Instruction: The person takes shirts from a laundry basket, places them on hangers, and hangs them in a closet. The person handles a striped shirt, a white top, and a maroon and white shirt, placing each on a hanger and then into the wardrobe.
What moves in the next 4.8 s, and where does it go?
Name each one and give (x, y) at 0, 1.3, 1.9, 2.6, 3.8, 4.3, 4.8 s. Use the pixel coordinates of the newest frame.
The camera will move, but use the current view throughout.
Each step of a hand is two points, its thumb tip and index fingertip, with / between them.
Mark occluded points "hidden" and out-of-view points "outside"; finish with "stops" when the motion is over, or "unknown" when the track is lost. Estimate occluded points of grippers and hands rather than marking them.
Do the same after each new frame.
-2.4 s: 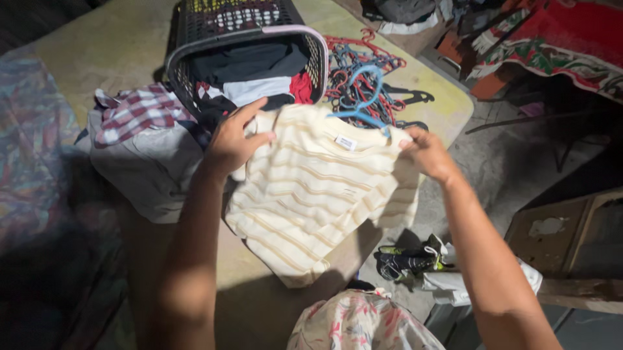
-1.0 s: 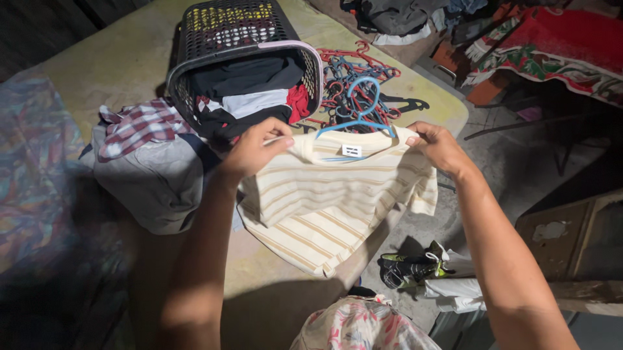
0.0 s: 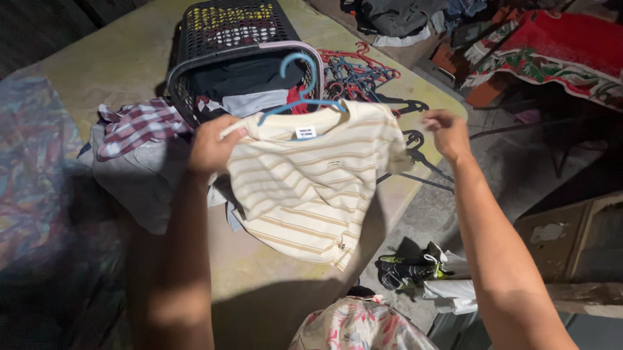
cream striped T-shirt: (310, 180) (321, 173) (289, 151) (294, 131) (313, 184) (359, 132) (335, 126)
blue plastic hanger: (302, 99) (335, 78) (261, 16) outside (329, 86) outside outside
left hand: (244, 131)/(243, 124) (275, 109)/(270, 97) (205, 59)/(195, 52) (225, 42)/(217, 32) (281, 108)/(276, 101) (210, 133)/(209, 124) (161, 101)/(150, 93)
right hand: (432, 122)/(426, 118) (387, 119)/(392, 105) (456, 109)/(453, 105) (413, 129)/(400, 132) (394, 122)/(394, 120) (503, 51)/(501, 57) (485, 62)/(484, 71)

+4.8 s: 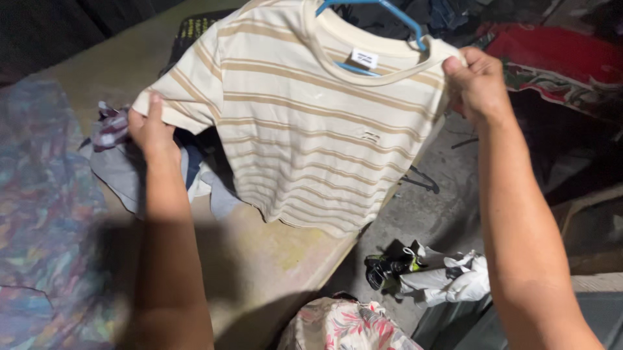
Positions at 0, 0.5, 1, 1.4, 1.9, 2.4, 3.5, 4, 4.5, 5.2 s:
cream striped T-shirt: (316, 122) (343, 184) (367, 217) (387, 265) outside outside outside outside outside outside
blue plastic hanger: (378, 5) (348, 102) (395, 145) (456, 194) (564, 333) outside outside outside outside hidden
left hand: (158, 99)/(148, 92) (285, 132)/(270, 104) (321, 154)/(322, 137) (370, 180)/(379, 162) (455, 262)/(474, 250) outside outside outside outside outside
right hand: (447, 63)/(447, 71) (417, 134)/(414, 140) (464, 199)/(461, 204) (523, 293)/(514, 291) outside outside outside unknown

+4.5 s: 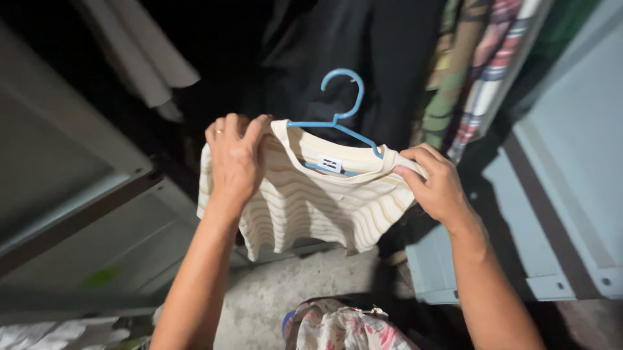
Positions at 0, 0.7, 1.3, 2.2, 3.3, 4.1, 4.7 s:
cream striped T-shirt: (316, 199) (342, 178) (359, 166) (388, 124) (361, 124) (390, 125) (400, 125)
blue plastic hanger: (335, 122) (330, 80) (352, 35) outside outside outside outside
left hand: (265, 136)/(269, 116) (316, 117)/(289, 87) (320, 93)/(309, 63) (388, 24)/outside (297, 65)/(283, 86) (323, 61)/(320, 73) (390, 11)/outside
right hand: (398, 168)/(403, 155) (397, 145)/(403, 140) (429, 114)/(437, 108) (478, 2)/(484, 10) (492, 37)/(495, 38) (522, 31)/(526, 30) outside

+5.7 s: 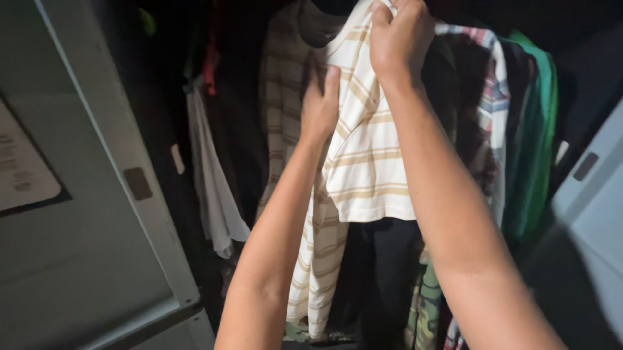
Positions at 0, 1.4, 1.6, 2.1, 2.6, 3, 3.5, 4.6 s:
cream striped T-shirt: (341, 156) (353, 201) (355, 209) (352, 215) (329, 212) (341, 184) (325, 189) (315, 291)
left hand: (334, 70)/(310, 59) (344, 140)/(307, 106) (359, 147)/(320, 111) (364, 126)/(353, 115) (290, 198)/(282, 204) (307, 224)/(316, 228) (294, 258)/(287, 269) outside
right hand: (379, 4)/(387, 5) (335, 92)/(335, 80) (349, 80)/(355, 66) (346, 92)/(348, 97) (328, 114)/(330, 111) (314, 225)/(308, 204) (335, 267)/(329, 241) outside

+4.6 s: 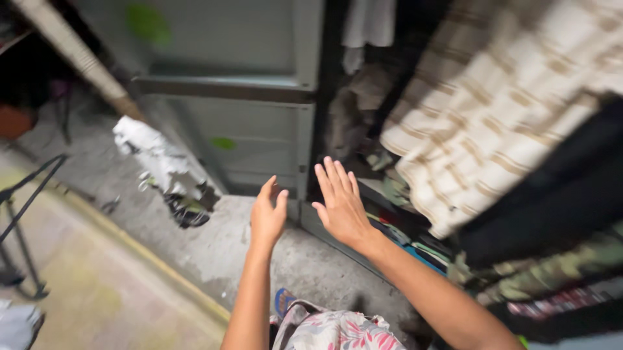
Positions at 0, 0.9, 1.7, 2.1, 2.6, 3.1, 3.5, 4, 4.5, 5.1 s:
left hand: (284, 191)/(272, 176) (47, 344)/(31, 337) outside outside outside outside outside outside outside outside
right hand: (314, 207)/(319, 166) (90, 316)/(58, 287) outside outside outside outside outside outside outside outside

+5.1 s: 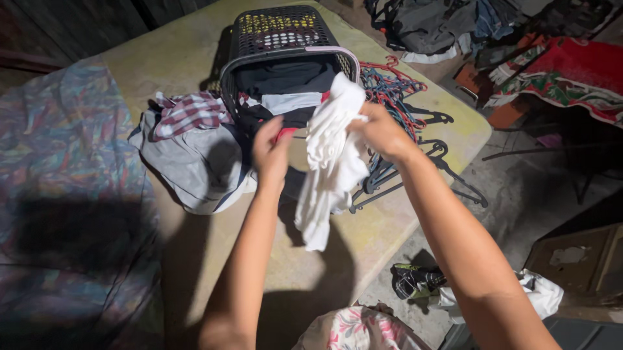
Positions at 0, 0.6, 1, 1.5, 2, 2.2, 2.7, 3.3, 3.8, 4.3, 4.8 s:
white top: (329, 160) (304, 181) (316, 187) (330, 193) (311, 185) (289, 192) (317, 199) (309, 197) (304, 191) (317, 192) (319, 165)
left hand: (287, 139)/(279, 125) (288, 141)/(293, 134) (328, 154)/(338, 143) (319, 155)/(322, 141) (300, 129)/(302, 126) (297, 132)/(300, 134) (328, 158)/(334, 155) (257, 152)/(258, 144) (276, 147)/(270, 117) (319, 148)/(313, 122) (277, 129)/(286, 97)
right hand: (346, 127)/(338, 120) (368, 201)/(351, 194) (343, 171)/(347, 130) (351, 156)/(345, 146) (358, 181)/(356, 175) (358, 177)/(359, 175) (332, 186)/(336, 172) (377, 167)/(373, 160) (355, 184)/(350, 181) (324, 181)/(331, 166) (376, 146)/(374, 144)

